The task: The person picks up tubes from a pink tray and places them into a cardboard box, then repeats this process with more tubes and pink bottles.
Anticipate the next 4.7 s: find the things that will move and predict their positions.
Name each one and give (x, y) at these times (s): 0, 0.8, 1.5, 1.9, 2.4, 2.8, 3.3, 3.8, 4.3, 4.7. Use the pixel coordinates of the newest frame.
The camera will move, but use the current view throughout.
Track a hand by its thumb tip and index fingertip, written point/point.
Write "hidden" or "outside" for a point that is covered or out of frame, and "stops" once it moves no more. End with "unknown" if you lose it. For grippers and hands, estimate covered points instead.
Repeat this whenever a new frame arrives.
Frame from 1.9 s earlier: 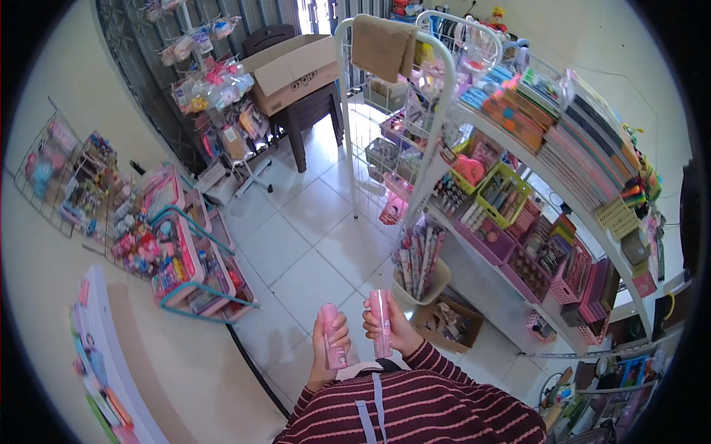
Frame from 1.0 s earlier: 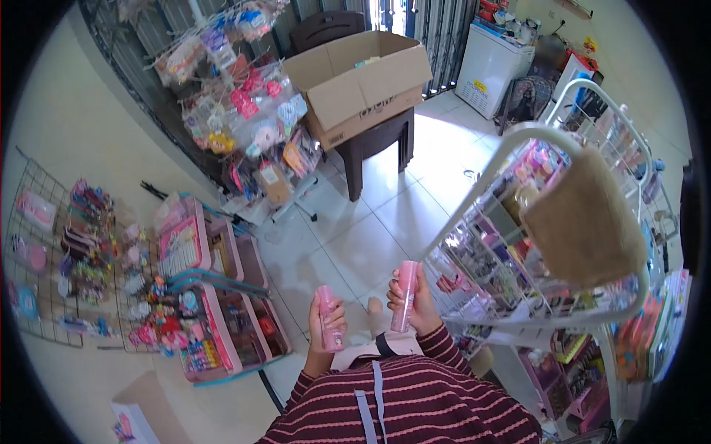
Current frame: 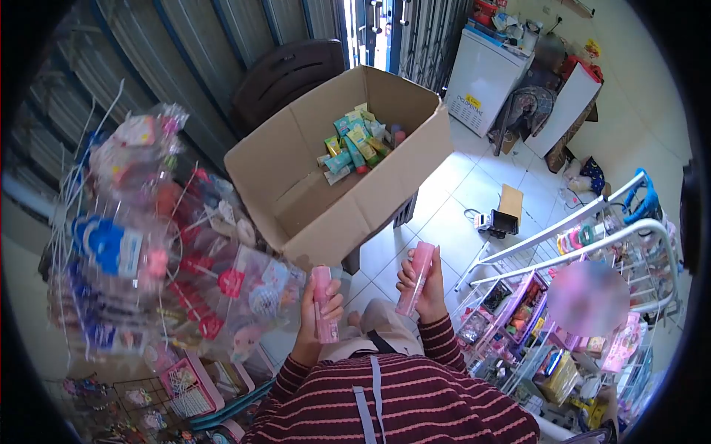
slim pale pink bottle: (324, 304) (366, 116) (401, 145) (399, 144) hidden hidden hidden hidden hidden hidden
pale pink bottle: (416, 279) (397, 92) (410, 111) (416, 121) hidden hidden hidden hidden hidden hidden
left hand: (310, 279)/(328, 280) (370, 107)/(364, 110) (405, 148)/(396, 140) (399, 152)/(392, 145) (336, 139)/(330, 132) (312, 378)/(294, 367) outside outside unknown
right hand: (438, 247)/(412, 257) (394, 92)/(396, 89) (424, 120)/(425, 122) (420, 117)/(417, 116) (389, 97)/(380, 97) (316, 324)/(304, 335) outside outside unknown

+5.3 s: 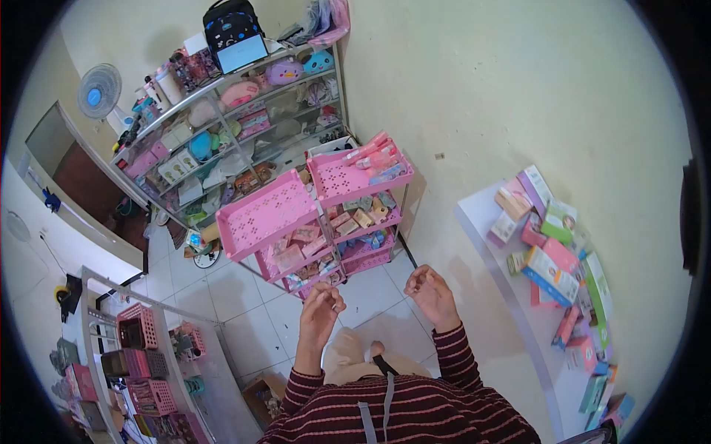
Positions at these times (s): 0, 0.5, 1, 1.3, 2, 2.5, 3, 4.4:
tall bright pink bottle: hidden (363, 146) (365, 143) (360, 135) (461, 345) outside hidden hidden
pink bottle with white label: hidden (377, 149) (375, 155) (381, 149) (443, 390) outside outside hidden
left hand: (321, 296)/(329, 289) (357, 177)/(355, 172) (361, 157)/(358, 146) (360, 149)/(358, 148) (461, 322)/(444, 351) outside unknown
right hand: (433, 274)/(419, 275) (401, 183)/(396, 182) (375, 166)/(382, 162) (377, 159)/(389, 154) (457, 396)/(440, 370) outside unknown

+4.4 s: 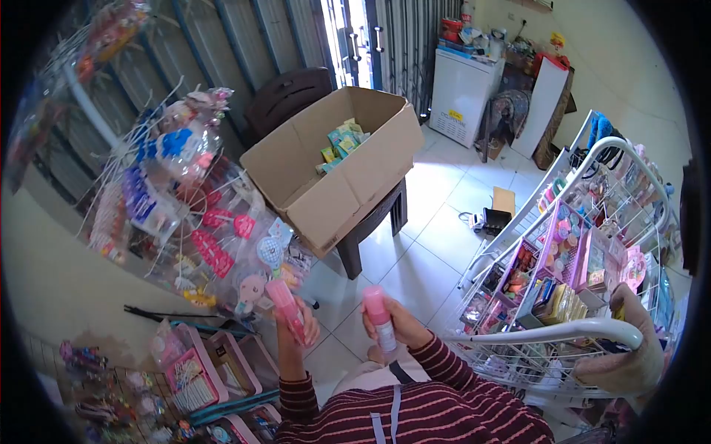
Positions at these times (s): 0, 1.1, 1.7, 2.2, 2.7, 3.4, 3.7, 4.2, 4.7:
tall bright pink bottle: (289, 312) (350, 94) (383, 154) (400, 165) (384, 135) hidden hidden hidden hidden
pink bottle with white label: (380, 319) (371, 85) (391, 124) (391, 120) (391, 125) hidden hidden hidden hidden
left hand: (269, 308)/(302, 302) (355, 98)/(349, 98) (387, 157)/(384, 155) (396, 169)/(398, 163) (372, 143)/(368, 136) (306, 356)/(302, 349) outside outside outside
right hand: (382, 297)/(362, 314) (370, 93)/(374, 87) (396, 124)/(397, 124) (392, 121)/(393, 120) (382, 119)/(380, 118) (342, 242)/(328, 257) (353, 344)/(345, 362) outside unknown

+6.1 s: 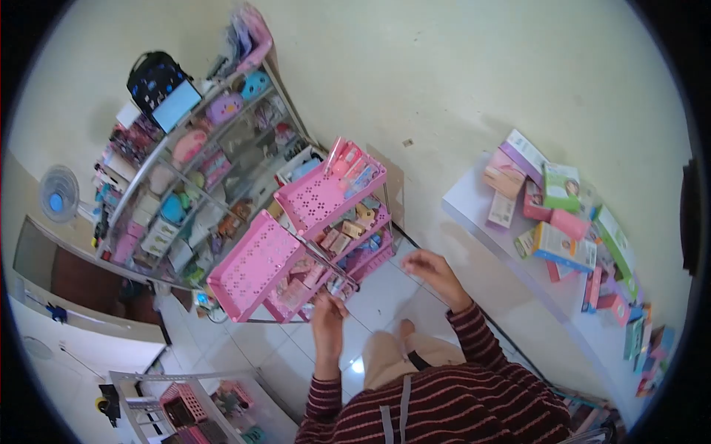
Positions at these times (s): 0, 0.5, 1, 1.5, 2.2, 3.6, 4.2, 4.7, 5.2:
slim pink spray bottle: (334, 157) (334, 157) (336, 151) (309, 155) (463, 362) hidden hidden hidden hidden
wide pink bottle: (345, 162) (345, 162) (349, 151) (336, 161) (450, 421) hidden hidden hidden hidden
left hand: (323, 301)/(333, 300) (323, 171)/(317, 170) (336, 148)/(332, 146) (299, 142)/(312, 143) (484, 338)/(484, 365) unknown
right hand: (409, 269)/(404, 263) (358, 181)/(361, 168) (343, 155)/(341, 152) (338, 165)/(333, 147) (460, 441)/(457, 403) unknown

